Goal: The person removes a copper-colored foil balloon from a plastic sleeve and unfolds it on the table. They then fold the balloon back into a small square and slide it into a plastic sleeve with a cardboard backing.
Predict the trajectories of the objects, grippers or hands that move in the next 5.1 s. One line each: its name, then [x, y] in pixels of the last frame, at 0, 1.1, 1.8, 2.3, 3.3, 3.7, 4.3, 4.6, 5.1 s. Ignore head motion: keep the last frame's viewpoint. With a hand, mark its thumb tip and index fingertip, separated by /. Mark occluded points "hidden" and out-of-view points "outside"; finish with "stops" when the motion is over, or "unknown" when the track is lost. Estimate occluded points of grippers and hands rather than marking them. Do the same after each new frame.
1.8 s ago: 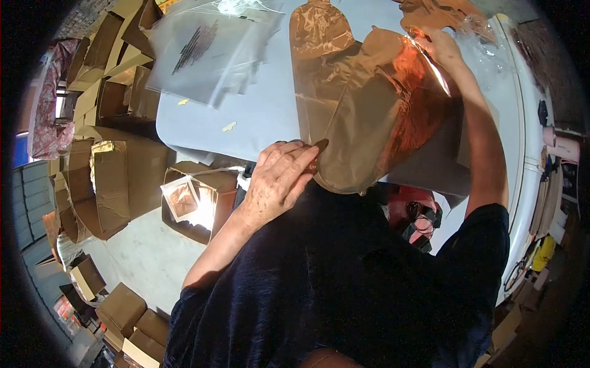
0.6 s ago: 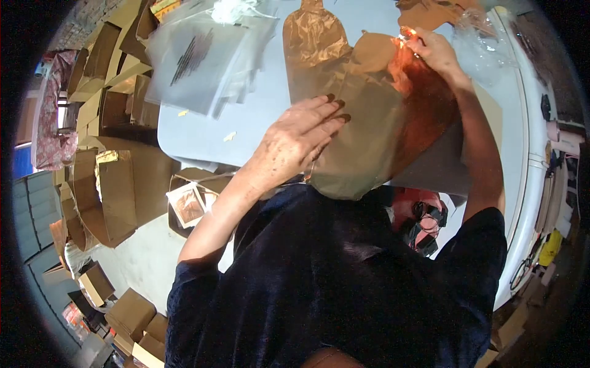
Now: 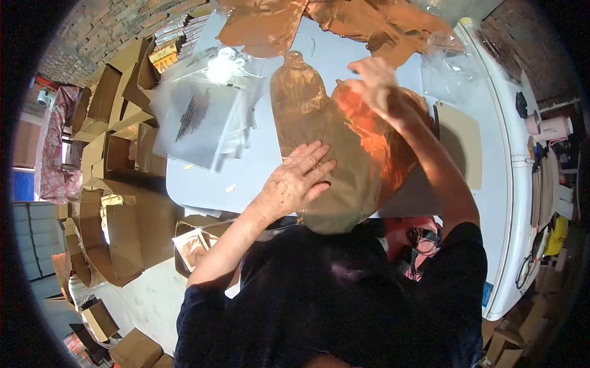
copper foil balloon: [364, 152] [353, 136] [353, 141] [351, 140] [343, 144] stops
copper foil balloon: [392, 28] [392, 28] [392, 28] [392, 28] [392, 28] [383, 24] [372, 81] [364, 106] [334, 107]
left hand: [325, 187]/[333, 163] [318, 171]/[323, 146] [315, 168]/[323, 145] [316, 166]/[324, 145] [317, 169]/[324, 148] [318, 174]/[323, 144] [322, 115]/[318, 110] [312, 118]/[317, 120] [306, 66]/[323, 82]
right hand: [348, 82]/[352, 67] [302, 52]/[302, 43] [409, 242]/[405, 234] [351, 221]/[346, 203] [394, 67]/[393, 64] [393, 54]/[391, 52] [348, 137]/[345, 127] [348, 138]/[353, 128] [377, 113]/[326, 139]

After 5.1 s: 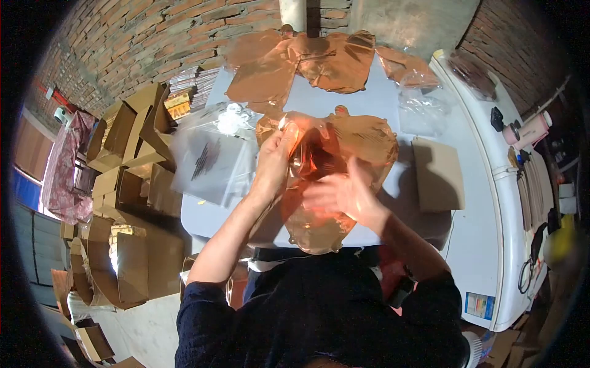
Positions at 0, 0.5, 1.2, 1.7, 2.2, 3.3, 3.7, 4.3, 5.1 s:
copper foil balloon: [312, 152] [296, 142] [262, 121] [224, 153] [224, 189] [199, 174] [322, 186] [330, 181] [327, 183]
copper foil balloon: [336, 63] [337, 85] [326, 62] [367, 56] [341, 56] [344, 70] stops
left hand: [291, 123]/[305, 133] [263, 155]/[268, 158] [208, 136]/[215, 142] [147, 179]/[147, 169] [147, 176]/[153, 168] [112, 129]/[121, 125] [250, 226]/[249, 225] [299, 245]/[298, 251] [294, 250]/[285, 237]
right hand: [350, 154]/[313, 179] [347, 89]/[337, 91] [352, 42]/[351, 43] [402, 42]/[402, 39] [349, 35]/[353, 20] [314, 159]/[313, 152] [375, 96]/[370, 94] [329, 116]/[333, 114] [326, 116]/[331, 109]

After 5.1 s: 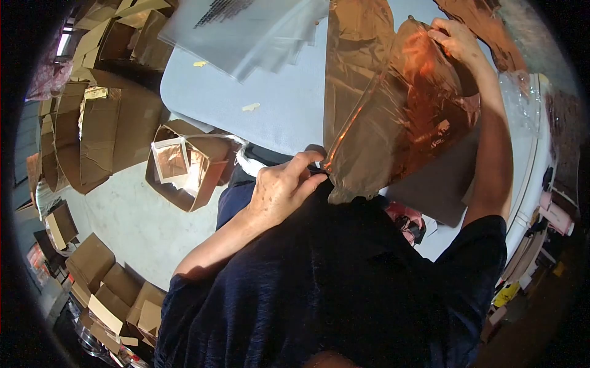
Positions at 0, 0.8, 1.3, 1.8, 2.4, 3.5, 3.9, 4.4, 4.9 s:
V-shaped copper foil balloon: [350, 69] [350, 69] [350, 69] [350, 69] [350, 69] [350, 69] [370, 44] [366, 44] [375, 52]
copper foil balloon: [401, 110] [401, 110] [401, 109] [400, 110] [410, 104] [423, 112] [405, 108] stops
left hand: [321, 178]/[316, 155] [323, 174]/[319, 156] [321, 174]/[318, 157] [321, 170]/[319, 156] [345, 136]/[367, 120] [342, 141]/[358, 129] [334, 58]/[314, 40] [345, 44]/[338, 53] [364, 30]/[351, 23]
right hand: [429, 31]/[436, 29] [429, 30]/[434, 25] [426, 29]/[437, 28] [427, 30]/[434, 29] [432, 31]/[436, 32] [380, 79]/[398, 48] stops

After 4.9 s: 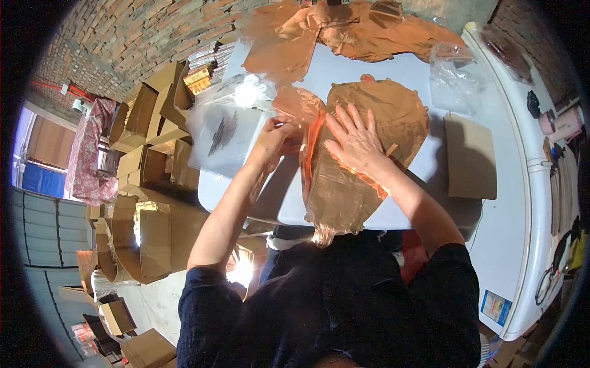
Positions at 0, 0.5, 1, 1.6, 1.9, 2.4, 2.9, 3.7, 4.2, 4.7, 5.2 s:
V-shaped copper foil balloon: [306, 132] [308, 134] [320, 125] [342, 115] [346, 117] [352, 129] [351, 132] [349, 145] [360, 145] [366, 144] [369, 145]
copper foil balloon: [359, 157] [361, 157] [366, 155] [366, 161] [365, 163] [361, 163] [364, 163] [358, 169] [367, 163] stops
left hand: [294, 121]/[290, 119] [305, 135]/[307, 131] [320, 127]/[320, 103] [337, 129]/[333, 109] [340, 129]/[336, 108] [350, 137]/[351, 117] [345, 134]/[342, 108] [334, 192]/[333, 157] [354, 147]/[346, 111] [359, 154]/[356, 124] [360, 154]/[359, 126]

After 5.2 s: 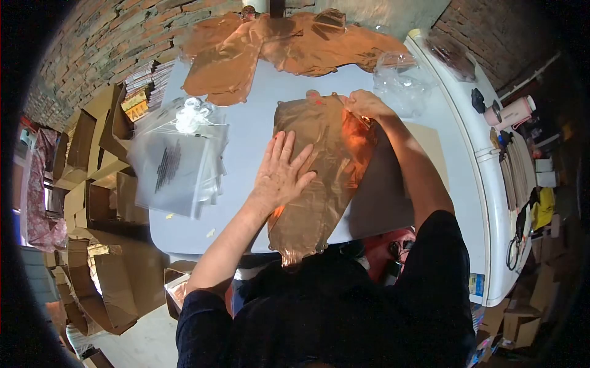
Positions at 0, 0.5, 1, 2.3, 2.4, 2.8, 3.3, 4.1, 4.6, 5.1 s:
V-shaped copper foil balloon: [318, 161] [317, 162] [316, 161] [315, 162] [314, 163] [315, 164] [314, 163] [314, 163] [314, 168] [303, 170]
copper foil balloon: [323, 178] [322, 179] [320, 179] [319, 180] [318, 181] [318, 182] [314, 181] [313, 182] [313, 186] [301, 197]
right hand: [343, 107]/[353, 107] [318, 97]/[324, 91] [329, 88]/[328, 81] [316, 131]/[317, 110] [316, 132]/[316, 109] [317, 130]/[318, 108] [315, 131]/[317, 109] [321, 121]/[322, 102] [359, 118]/[364, 113] [302, 104]/[309, 99]

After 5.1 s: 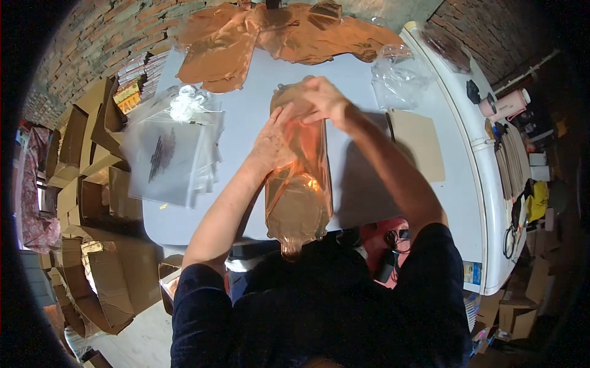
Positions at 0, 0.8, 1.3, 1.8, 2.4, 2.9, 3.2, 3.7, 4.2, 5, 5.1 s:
left hand: [306, 143]/[308, 122] [308, 142]/[312, 116] [309, 144]/[315, 118] [306, 142]/[310, 114] [309, 142]/[311, 112] [302, 130]/[303, 104] [294, 116]/[283, 116] [308, 130]/[310, 102] [307, 137]/[309, 114] stops
right hand: [299, 90]/[306, 86] [325, 151]/[324, 125] [316, 155]/[317, 130] [308, 155]/[315, 125] [305, 156]/[309, 128] [305, 158]/[310, 131] [305, 158]/[308, 130] [303, 160]/[310, 129] [306, 157]/[314, 125] [331, 224]/[322, 210] [326, 175]/[319, 151]

